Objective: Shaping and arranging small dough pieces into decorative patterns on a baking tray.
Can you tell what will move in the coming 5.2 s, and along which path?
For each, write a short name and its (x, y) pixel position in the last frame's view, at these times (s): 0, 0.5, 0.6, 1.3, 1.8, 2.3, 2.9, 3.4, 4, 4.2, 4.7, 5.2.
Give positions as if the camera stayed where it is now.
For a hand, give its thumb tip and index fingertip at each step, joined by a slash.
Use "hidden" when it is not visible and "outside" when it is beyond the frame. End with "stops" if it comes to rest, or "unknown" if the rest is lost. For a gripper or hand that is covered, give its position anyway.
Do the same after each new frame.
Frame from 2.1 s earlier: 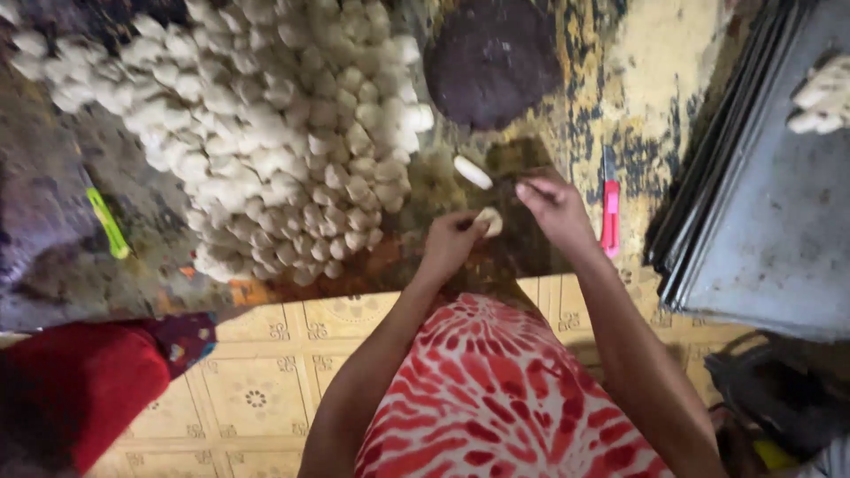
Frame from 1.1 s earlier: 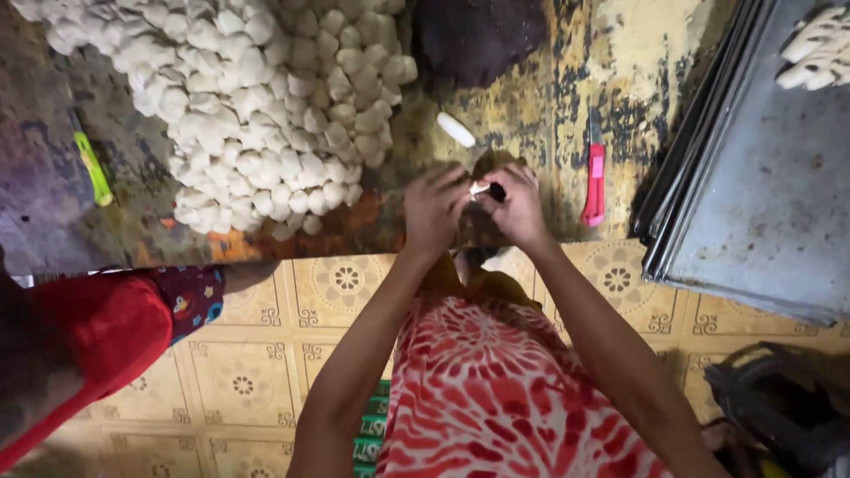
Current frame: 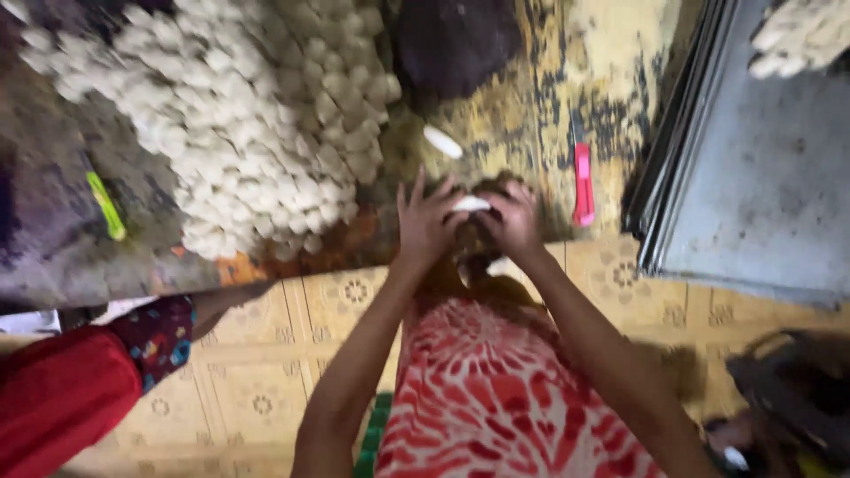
small white dough piece: (470, 204) (476, 150) (460, 145) (470, 151) stops
small white dough piece: hidden hidden hidden (443, 215) (472, 198) (476, 206) (470, 202) (472, 212) (461, 213) (460, 203) (456, 176) (456, 176)
small white dough piece: hidden hidden hidden hidden hidden hidden hidden hidden hidden hidden (353, 194) (448, 219)
left hand: (469, 216)/(464, 199) (351, 186)/(340, 163) (339, 172)/(333, 161) (442, 214)/(439, 204) (480, 210)/(471, 196) (469, 212)/(465, 184) (466, 213)/(466, 194) (472, 221)/(468, 204) (467, 226)/(464, 205) (385, 214)/(377, 202) (371, 189)/(352, 183) (447, 220)/(443, 208)
right hand: (474, 217)/(478, 200) (474, 161)/(480, 160) (463, 151)/(469, 147) (456, 121)/(462, 117) (482, 226)/(479, 210) (476, 207)/(476, 196) (474, 210)/(480, 196) (477, 218)/(476, 204) (468, 222)/(467, 211) (465, 209)/(466, 203) (485, 122)/(488, 115) (457, 145)/(462, 143)

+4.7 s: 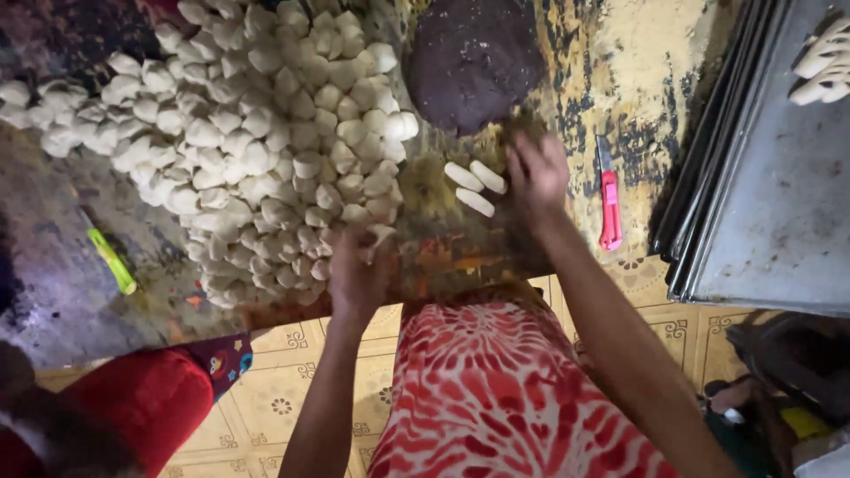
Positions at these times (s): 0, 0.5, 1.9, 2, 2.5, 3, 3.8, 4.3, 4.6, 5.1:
small white dough piece: (376, 236) (470, 245) (499, 242) (490, 228) (492, 244) (496, 253) (497, 202) stops
small white dough piece: hidden hidden hidden hidden hidden hidden hidden (439, 255) (478, 242) (485, 243)
left hand: (397, 235)/(376, 231) (473, 253)/(467, 239) (496, 259)/(491, 244) (494, 255)/(489, 236) (499, 261)/(493, 243) (497, 268)/(495, 250) (388, 194)/(382, 181) (442, 263)/(442, 249) (479, 255)/(473, 236) (496, 254)/(485, 238)
right hand: (509, 152)/(512, 145) (485, 184)/(488, 180) (502, 253)/(500, 237) (501, 249)/(503, 237) (506, 252)/(501, 235) (504, 265)/(504, 253) (517, 200)/(523, 194) (487, 127)/(493, 120) (506, 191)/(507, 182) (501, 276)/(495, 253)

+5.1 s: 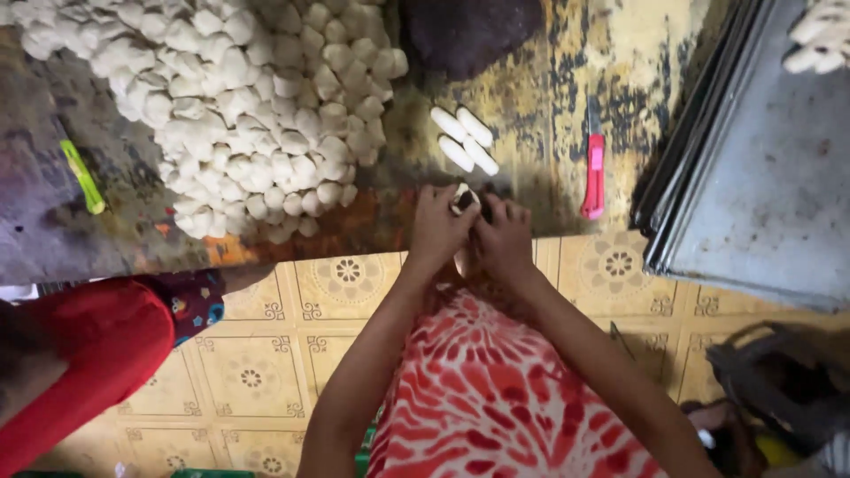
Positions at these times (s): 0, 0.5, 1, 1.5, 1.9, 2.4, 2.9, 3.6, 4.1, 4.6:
small white dough piece: (464, 199) (460, 208) (468, 208) (469, 209) (470, 219) (455, 170) (463, 180) stops
small white dough piece: hidden hidden hidden hidden hidden hidden (411, 144) (439, 200) (456, 207) (453, 217)
left hand: (472, 208)/(463, 190) (459, 218)/(449, 185) (465, 223)/(462, 204) (469, 217)/(466, 200) (470, 227)/(468, 209) (440, 230)/(436, 203) (418, 155)/(409, 151) (446, 217)/(441, 199) (462, 217)/(455, 200) (448, 225)/(447, 199)
right hand: (475, 234)/(472, 208) (467, 211)/(466, 198) (470, 222)/(469, 206) (476, 219)/(475, 202) (479, 228)/(479, 213) (462, 187)/(466, 177) (488, 114)/(491, 108) (472, 132)/(475, 131) (464, 237)/(459, 215) (460, 225)/(457, 217)

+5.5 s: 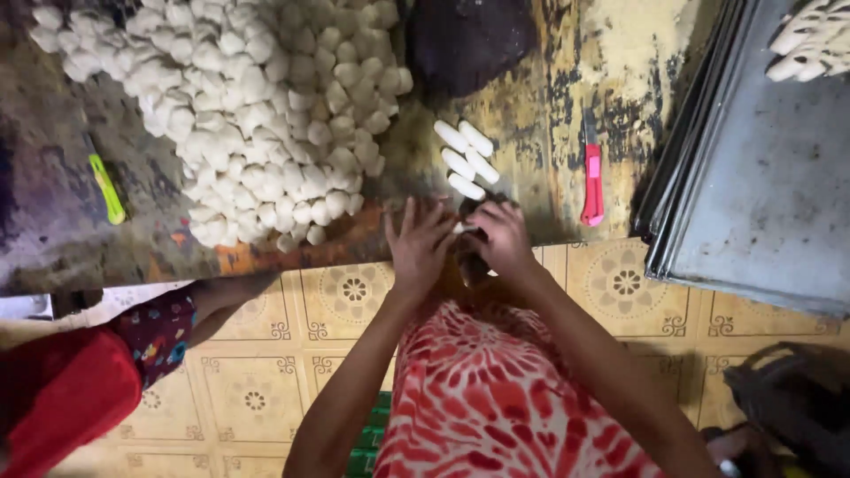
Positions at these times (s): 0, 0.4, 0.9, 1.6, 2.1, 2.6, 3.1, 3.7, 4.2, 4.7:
red utility knife: (592, 178) (592, 178) (592, 178) (594, 151) (529, 201) hidden hidden hidden hidden hidden
small white dough piece: (462, 227) (460, 211) (476, 213) hidden hidden hidden hidden hidden hidden hidden
left hand: (456, 225)/(451, 212) (461, 224)/(457, 210) (461, 219)/(465, 194) (487, 163)/(479, 128) (491, 158)/(485, 125) (484, 166)/(484, 134) (477, 161)/(479, 133) (473, 158)/(472, 130) (469, 165)/(467, 139) (461, 170)/(460, 142)
right hand: (466, 227)/(467, 216) (466, 225)/(465, 212) (483, 225)/(487, 218) (590, 167)/(610, 154) (523, 212)/(528, 201) (487, 204)/(486, 165) (480, 184)/(482, 148) (476, 188)/(477, 151) (480, 234)/(479, 195) (463, 217)/(461, 183)

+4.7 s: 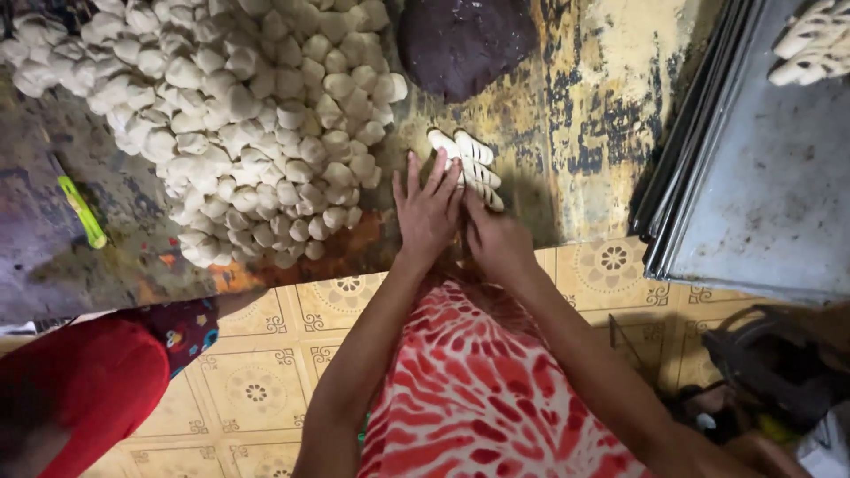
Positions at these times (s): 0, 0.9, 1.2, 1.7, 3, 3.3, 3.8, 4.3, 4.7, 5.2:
red utility knife: hidden hidden hidden (547, 161) (576, 182) stops
cluster of dough rolls: (467, 167) (467, 167) (467, 167) (467, 167) outside outside outside outside outside outside
left hand: (461, 187)/(459, 159) (445, 175)/(443, 150) (447, 180)/(443, 154) (456, 205)/(446, 138) outside outside outside outside outside (502, 163)/(501, 131)
right hand: (466, 236)/(462, 200) (456, 208)/(454, 171) (451, 216)/(449, 178) (546, 184)/(557, 164) (575, 207)/(602, 188) (573, 189)/(590, 169) (720, 104)/(754, 79) outside outside outside

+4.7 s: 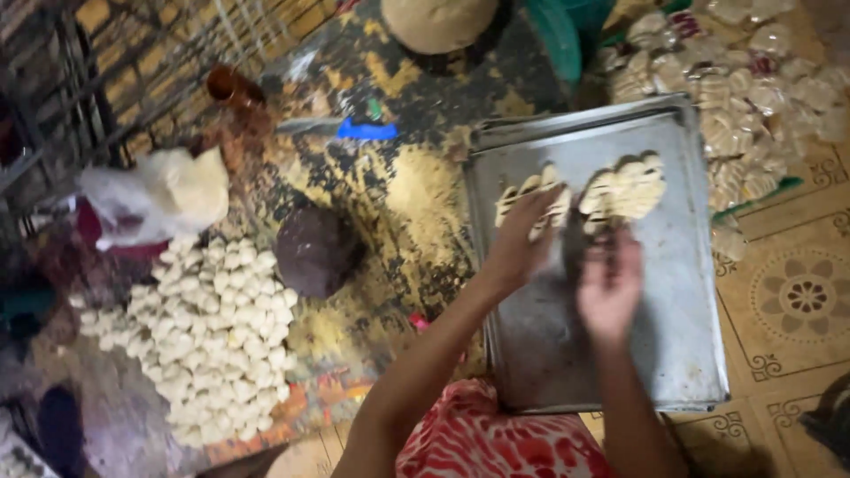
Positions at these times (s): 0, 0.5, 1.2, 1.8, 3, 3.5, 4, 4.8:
small white dough piece: hidden hidden hidden hidden (308, 335) (270, 344) (298, 378) (361, 348)
left hand: (546, 221)/(551, 184) (355, 338)/(344, 318) (356, 339)/(344, 321) (270, 297)/(269, 287) (305, 333)/(304, 325) (261, 347)/(260, 340) (302, 388)/(301, 376) (353, 352)/(356, 347)
right hand: (585, 246)/(599, 229) (406, 166)/(422, 139) (389, 211)/(389, 190) (393, 268)/(393, 244) (300, 306)/(312, 302) (327, 342)/(332, 329) (297, 357)/(310, 318) (374, 370)/(361, 353)

